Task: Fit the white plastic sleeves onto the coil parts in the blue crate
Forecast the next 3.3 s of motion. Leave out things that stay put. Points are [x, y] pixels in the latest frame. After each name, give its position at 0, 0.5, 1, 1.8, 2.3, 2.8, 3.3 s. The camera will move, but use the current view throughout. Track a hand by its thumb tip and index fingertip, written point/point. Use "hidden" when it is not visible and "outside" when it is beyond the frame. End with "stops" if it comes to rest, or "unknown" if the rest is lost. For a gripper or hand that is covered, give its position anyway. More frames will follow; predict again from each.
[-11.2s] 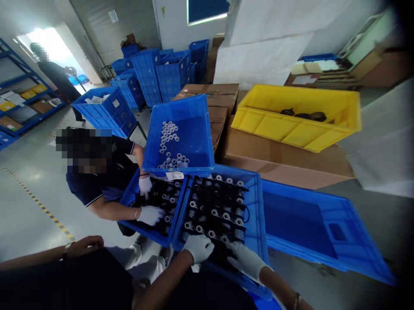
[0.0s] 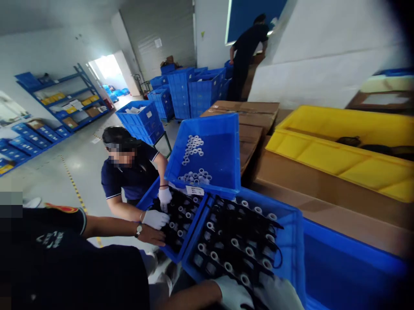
blue crate of black coil parts: [242, 246] [242, 246] [242, 246] [242, 246] [242, 246] [244, 249] [249, 253]
left hand: outside [175, 243]/[179, 234] outside/[249, 309] [241, 261]/[242, 245] [233, 217]/[227, 210] [217, 224]/[216, 211] [163, 247]/[162, 243]

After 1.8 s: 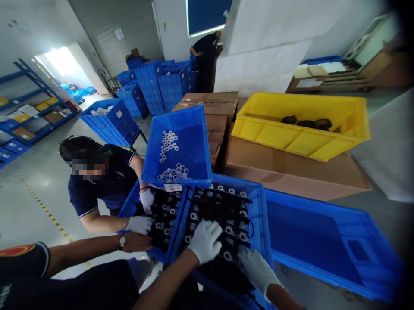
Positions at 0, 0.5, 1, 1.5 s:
left hand: [221, 243]/[220, 228] [211, 204]/[206, 199] [198, 214]/[196, 202] [149, 253]/[147, 249]
right hand: [242, 258]/[238, 257] [260, 240]/[264, 232] [261, 238]/[270, 231] [206, 211]/[204, 203]

